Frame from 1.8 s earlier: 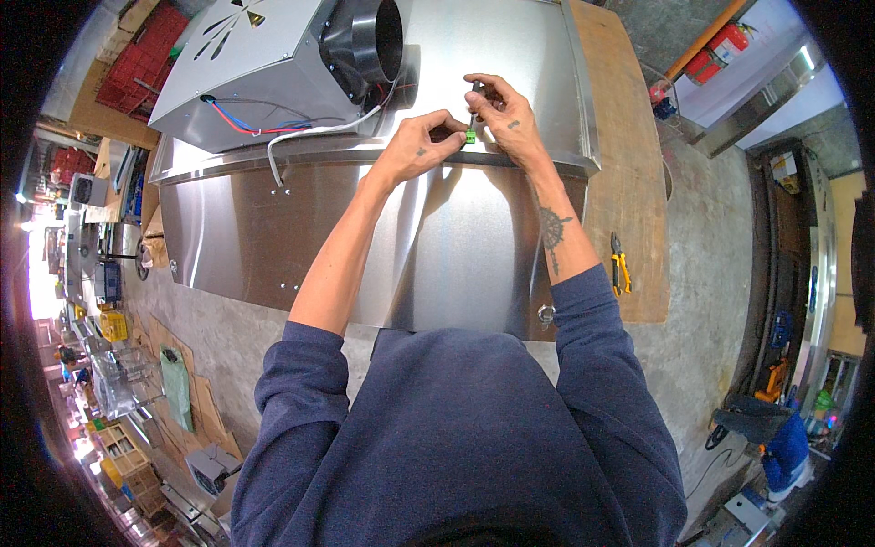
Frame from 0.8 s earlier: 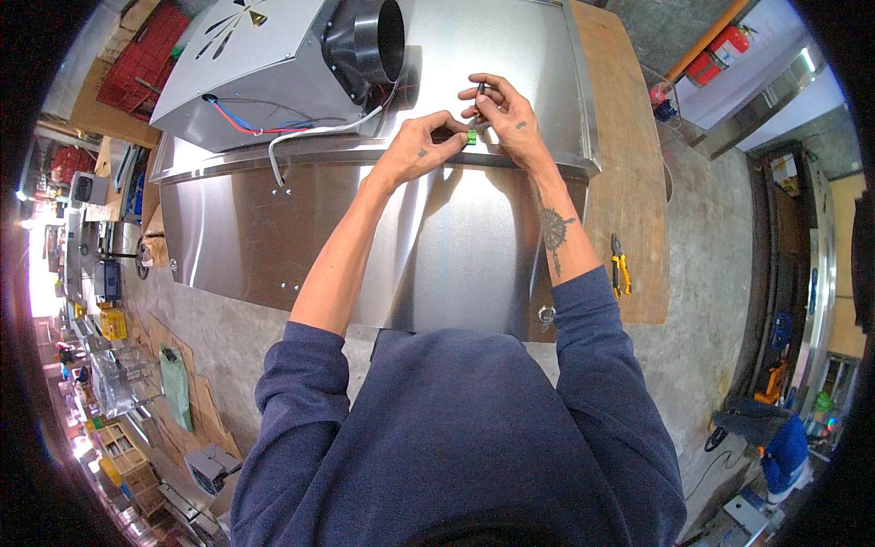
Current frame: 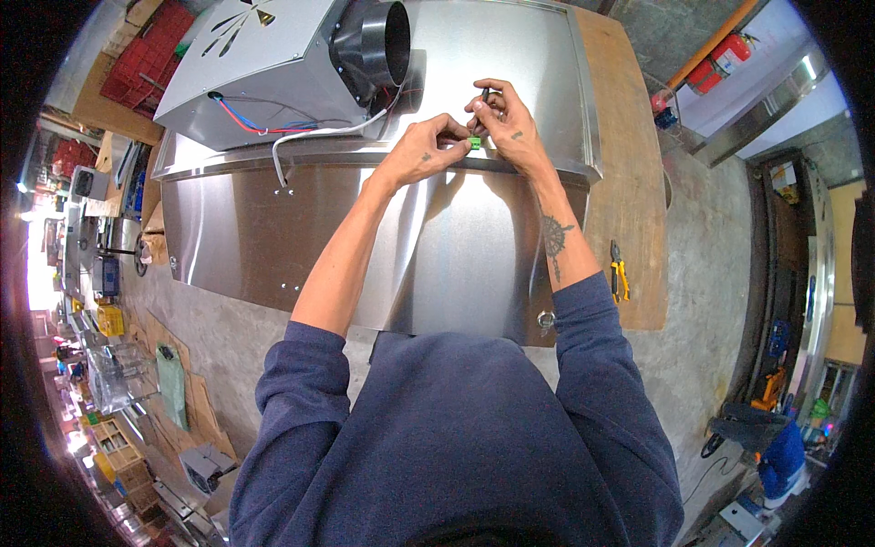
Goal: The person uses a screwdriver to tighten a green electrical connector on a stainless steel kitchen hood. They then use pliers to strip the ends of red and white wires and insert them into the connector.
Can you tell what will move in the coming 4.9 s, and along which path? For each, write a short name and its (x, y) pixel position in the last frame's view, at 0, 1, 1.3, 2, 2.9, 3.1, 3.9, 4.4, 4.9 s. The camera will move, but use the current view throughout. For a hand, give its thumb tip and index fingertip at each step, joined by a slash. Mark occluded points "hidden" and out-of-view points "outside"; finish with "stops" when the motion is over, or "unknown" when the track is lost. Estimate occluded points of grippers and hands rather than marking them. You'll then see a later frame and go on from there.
small black screwdriver: (483, 104) (475, 105) (477, 105) (475, 105) (473, 104) (475, 103) (477, 105) (463, 106) (474, 107)
left hand: (469, 148)/(461, 140) (468, 141)/(459, 140) (468, 141)/(459, 140) (467, 142)/(461, 139) (466, 142)/(460, 139) (469, 141)/(462, 140) (469, 142)/(462, 140) (450, 139)/(447, 137) (458, 139)/(455, 137)
right hand: (475, 104)/(475, 88) (466, 106)/(464, 90) (468, 104)/(462, 91) (470, 107)/(467, 86) (463, 107)/(466, 89) (468, 105)/(467, 87) (468, 106)/(469, 88) (453, 108)/(455, 88) (461, 109)/(464, 88)

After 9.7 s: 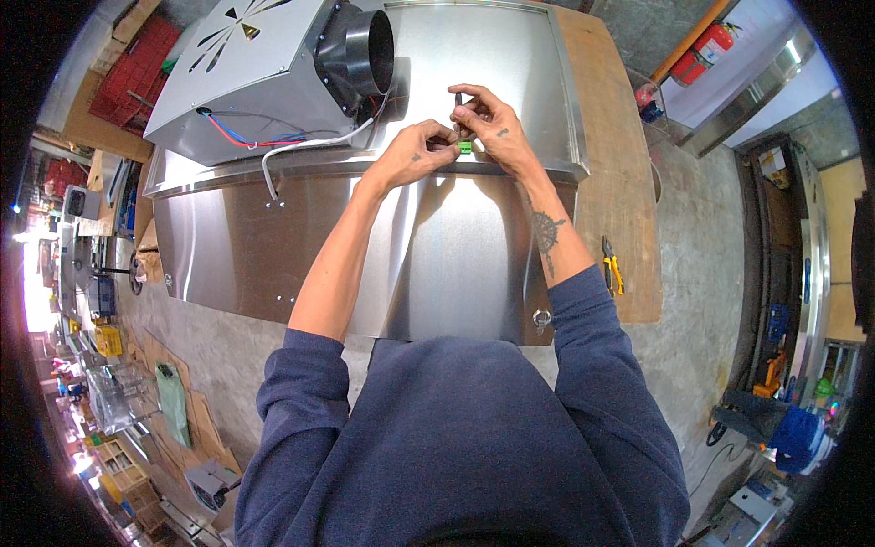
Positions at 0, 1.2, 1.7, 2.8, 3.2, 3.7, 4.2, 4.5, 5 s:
small black screwdriver: (458, 109) (462, 110) (464, 109) (463, 110) (465, 110) (461, 109) (468, 108) (465, 110) (495, 99)
right hand: (454, 111)/(449, 94) (458, 111)/(452, 97) (456, 109)/(455, 91) (455, 109)/(459, 94) (459, 105)/(457, 91) (453, 106)/(454, 93) (461, 104)/(456, 92) (461, 111)/(459, 93) (489, 95)/(488, 80)

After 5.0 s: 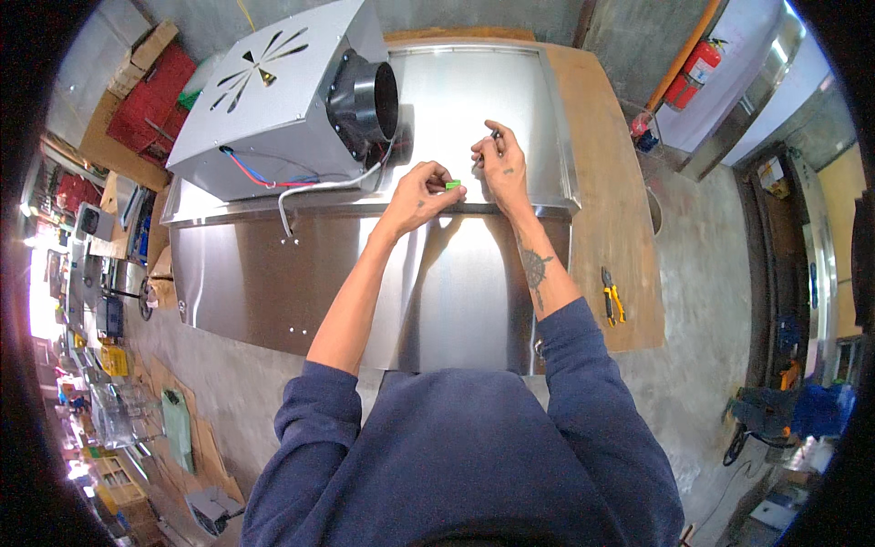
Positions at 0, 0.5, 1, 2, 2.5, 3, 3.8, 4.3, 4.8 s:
green electrical connector: (453, 185) (423, 184) (431, 177) (438, 184) (445, 192) (445, 177) (451, 167) (442, 171) (442, 171)
left hand: (464, 190)/(448, 184) (410, 180)/(424, 175) (418, 173)/(426, 168) (429, 174)/(437, 175) (434, 180)/(442, 180) (435, 169)/(450, 169) (458, 168)/(455, 153) (420, 407)/(408, 409) (349, 423)/(353, 430)
right hand: (485, 139)/(484, 124) (480, 144)/(478, 130) (473, 141)/(477, 126) (476, 145)/(476, 131) (476, 145)/(476, 132) (476, 145)/(477, 131) (489, 137)/(498, 123) (501, 158)/(506, 147) (514, 200)/(528, 187)

